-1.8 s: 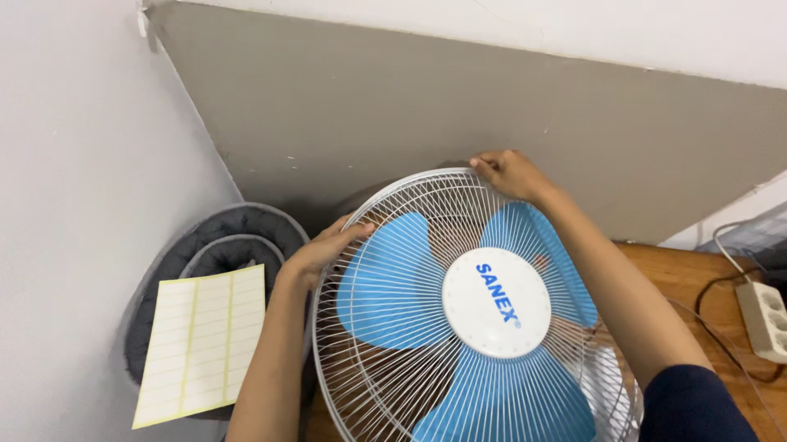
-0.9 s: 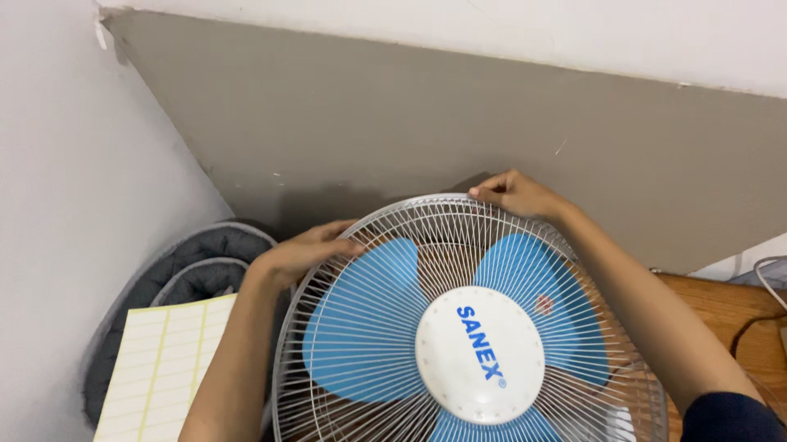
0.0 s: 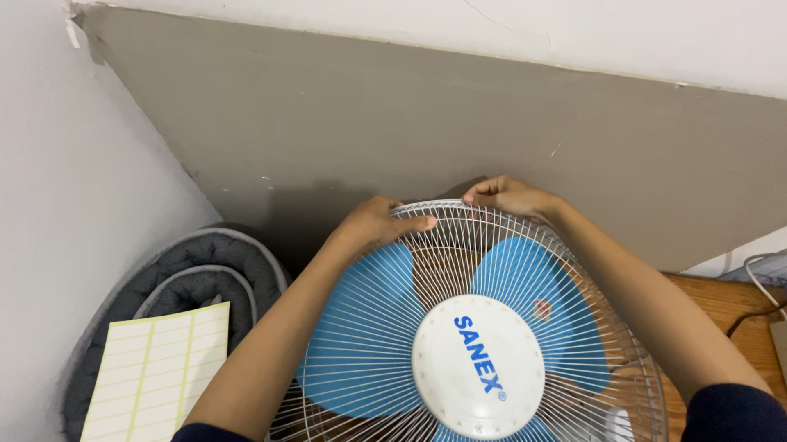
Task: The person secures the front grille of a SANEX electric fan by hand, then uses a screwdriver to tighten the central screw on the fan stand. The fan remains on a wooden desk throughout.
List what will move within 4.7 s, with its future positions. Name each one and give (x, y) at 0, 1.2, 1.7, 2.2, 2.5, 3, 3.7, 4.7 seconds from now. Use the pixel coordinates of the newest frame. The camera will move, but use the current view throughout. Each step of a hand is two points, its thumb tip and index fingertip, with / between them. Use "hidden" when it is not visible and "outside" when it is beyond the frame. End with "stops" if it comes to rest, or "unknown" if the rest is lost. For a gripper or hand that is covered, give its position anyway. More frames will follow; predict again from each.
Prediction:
white wire SANEX fan grille with rim: (475, 363) (475, 368) (474, 367) (466, 365) (459, 365) (457, 368) (455, 368) (444, 368)
left hand: (435, 224)/(397, 210) (436, 226)/(403, 219) (435, 226)/(400, 216) (430, 221)/(401, 217) (428, 216)/(401, 197) (519, 228)/(490, 207) (518, 227)/(492, 209) (571, 234)/(550, 232)
right hand: (466, 200)/(464, 212) (465, 200)/(481, 218) (470, 200)/(465, 212) (490, 197)/(483, 206) (542, 221)/(534, 240) (544, 226)/(536, 242) (545, 228)/(535, 242) (602, 277)/(586, 283)

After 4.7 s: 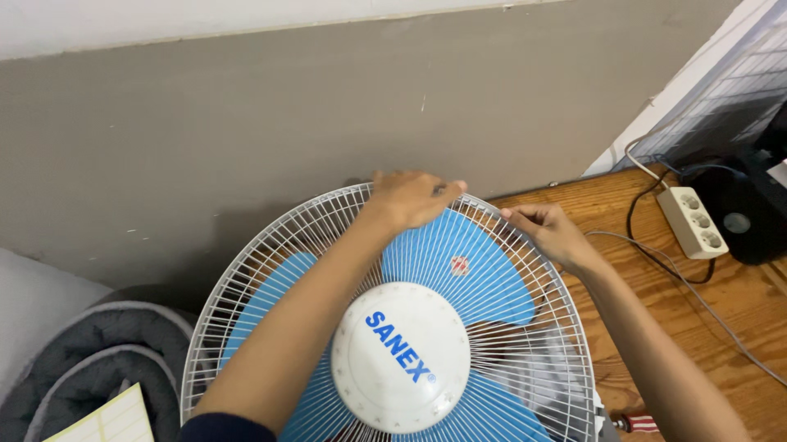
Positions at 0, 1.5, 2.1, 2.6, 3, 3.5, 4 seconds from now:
white wire SANEX fan grille with rim: (398, 356) (393, 362) (392, 362) (394, 362) (390, 362) (385, 365) (383, 361)
left hand: (462, 189)/(448, 192) (477, 206)/(471, 202) (486, 202)/(485, 212) (487, 207)/(483, 224) (490, 203)/(487, 212) (508, 218)/(494, 230) (548, 261)/(535, 268)
right hand: (505, 216)/(496, 226) (550, 262)/(540, 272) (549, 261)/(542, 257) (551, 264)/(538, 257) (554, 271)/(537, 260) (570, 304)/(559, 295) (576, 323)/(565, 295)

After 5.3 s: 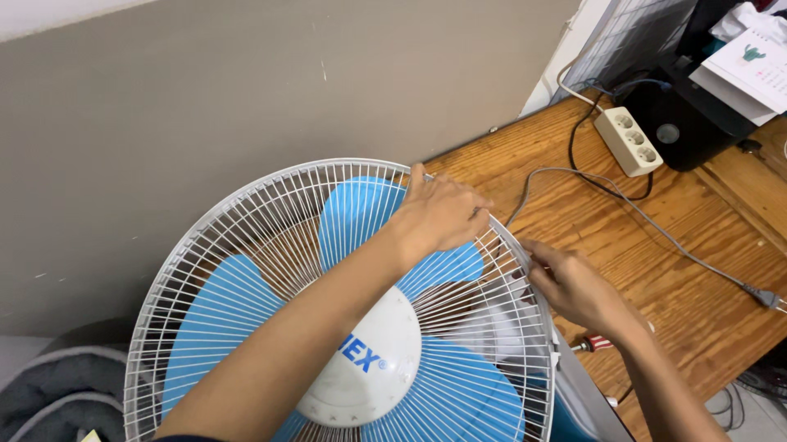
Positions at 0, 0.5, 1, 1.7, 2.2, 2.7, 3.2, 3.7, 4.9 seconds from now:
white wire SANEX fan grille with rim: (344, 350) (341, 350) (337, 349) (339, 345) (341, 339) (343, 335) (344, 338) (342, 336) (354, 326)
left hand: (483, 214)/(484, 210) (480, 213)/(483, 209) (481, 206)/(478, 208) (464, 189)/(459, 174) (379, 155)/(376, 152) (385, 150)/(385, 148) (384, 152)/(379, 150) (294, 164)/(285, 158) (271, 168)/(272, 173)
right hand: (528, 266)/(515, 244) (525, 262)/(512, 246) (523, 263)/(508, 245) (476, 202)/(463, 189) (468, 196)/(455, 180) (454, 185)/(446, 179) (453, 186)/(441, 192) (432, 174)/(422, 183) (328, 156)/(328, 164)

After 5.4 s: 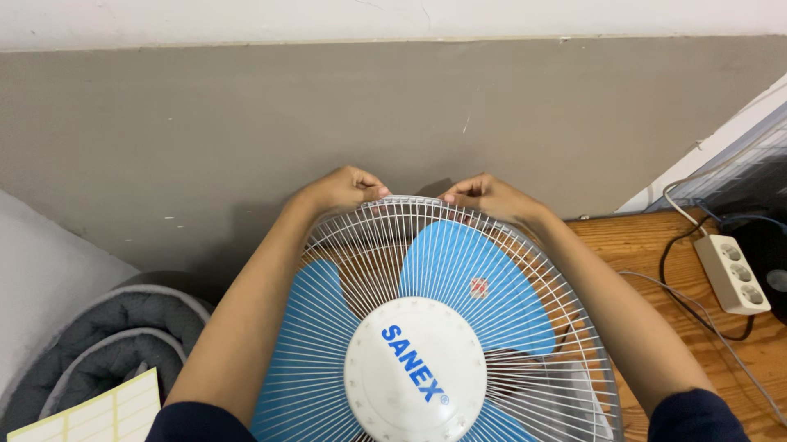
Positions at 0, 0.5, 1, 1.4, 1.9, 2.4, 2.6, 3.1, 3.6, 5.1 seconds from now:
white wire SANEX fan grille with rim: (416, 368) (415, 365) (425, 364) (427, 364) (425, 364) (426, 366) (427, 365) (431, 364) (434, 364) (436, 368)
left hand: (389, 192)/(386, 202) (345, 204)/(336, 219) (313, 228)/(315, 227) (285, 248)/(286, 247) (278, 247)/(283, 248) (278, 246)/(285, 248) (279, 250)/(287, 251) (276, 251)/(290, 247) (272, 255)/(293, 240) (387, 215)/(371, 215)
right hand: (445, 199)/(439, 210) (443, 197)/(431, 204) (359, 204)/(354, 200) (341, 211)/(341, 213) (337, 209)/(341, 216) (339, 211)/(344, 223) (339, 211)/(342, 219) (347, 207)/(351, 215) (364, 203)/(354, 208) (423, 200)/(418, 207)

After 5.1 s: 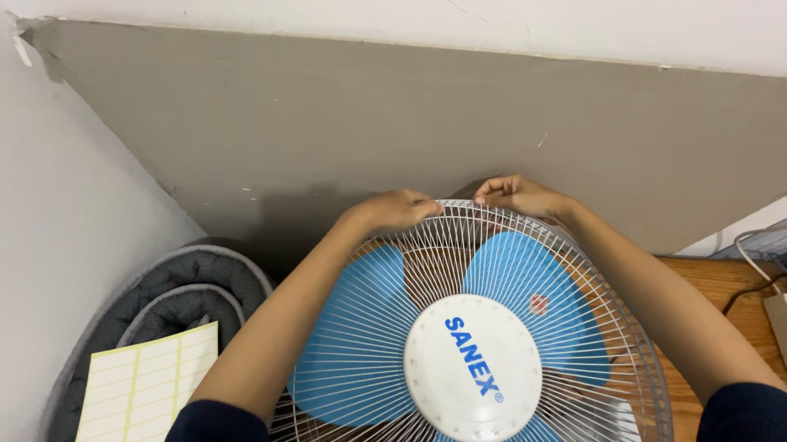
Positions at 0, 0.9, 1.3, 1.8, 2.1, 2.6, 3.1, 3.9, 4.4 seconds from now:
white wire SANEX fan grille with rim: (471, 366) (461, 362) (459, 363) (458, 367) (452, 365) (446, 364) (439, 365) (435, 367) (434, 371)
left hand: (447, 209)/(427, 209) (461, 211)/(441, 201) (461, 209)/(438, 202) (468, 208)/(439, 217) (517, 205)/(513, 207) (519, 207)/(509, 212) (521, 209)/(510, 214) (583, 238)/(540, 252) (583, 257)/(569, 250)
right hand: (481, 202)/(474, 208) (527, 214)/(512, 217) (524, 215)/(513, 219) (525, 216)/(526, 227) (525, 213)/(522, 225) (588, 265)/(568, 263) (584, 265)/(570, 264) (624, 330)/(609, 312) (636, 362)/(621, 332)

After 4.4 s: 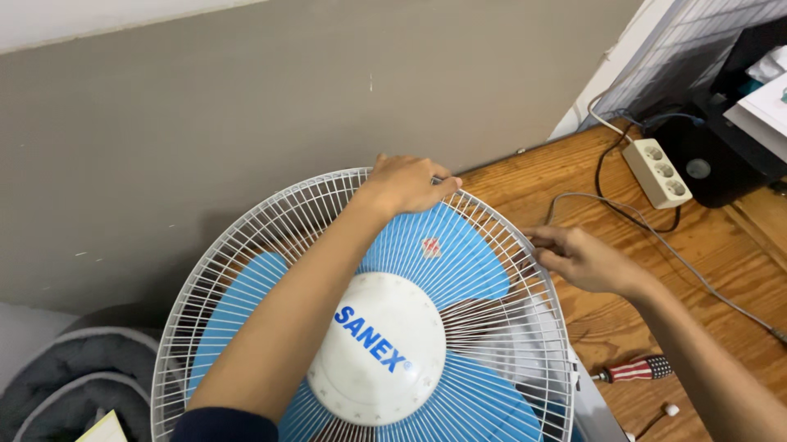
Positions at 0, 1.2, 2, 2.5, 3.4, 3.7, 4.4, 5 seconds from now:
left hand: (457, 185)/(448, 183) (460, 186)/(452, 189) (460, 186)/(455, 191) (482, 201)/(481, 206) (512, 226)/(502, 219) (515, 225)/(504, 219) (520, 227)/(512, 219) (521, 230)/(514, 222)
right hand: (534, 258)/(517, 236) (528, 248)/(515, 233) (553, 283)/(540, 278) (553, 282)/(542, 269) (565, 331)/(550, 317) (567, 331)/(554, 317) (578, 350)/(557, 321) (575, 353)/(557, 328)

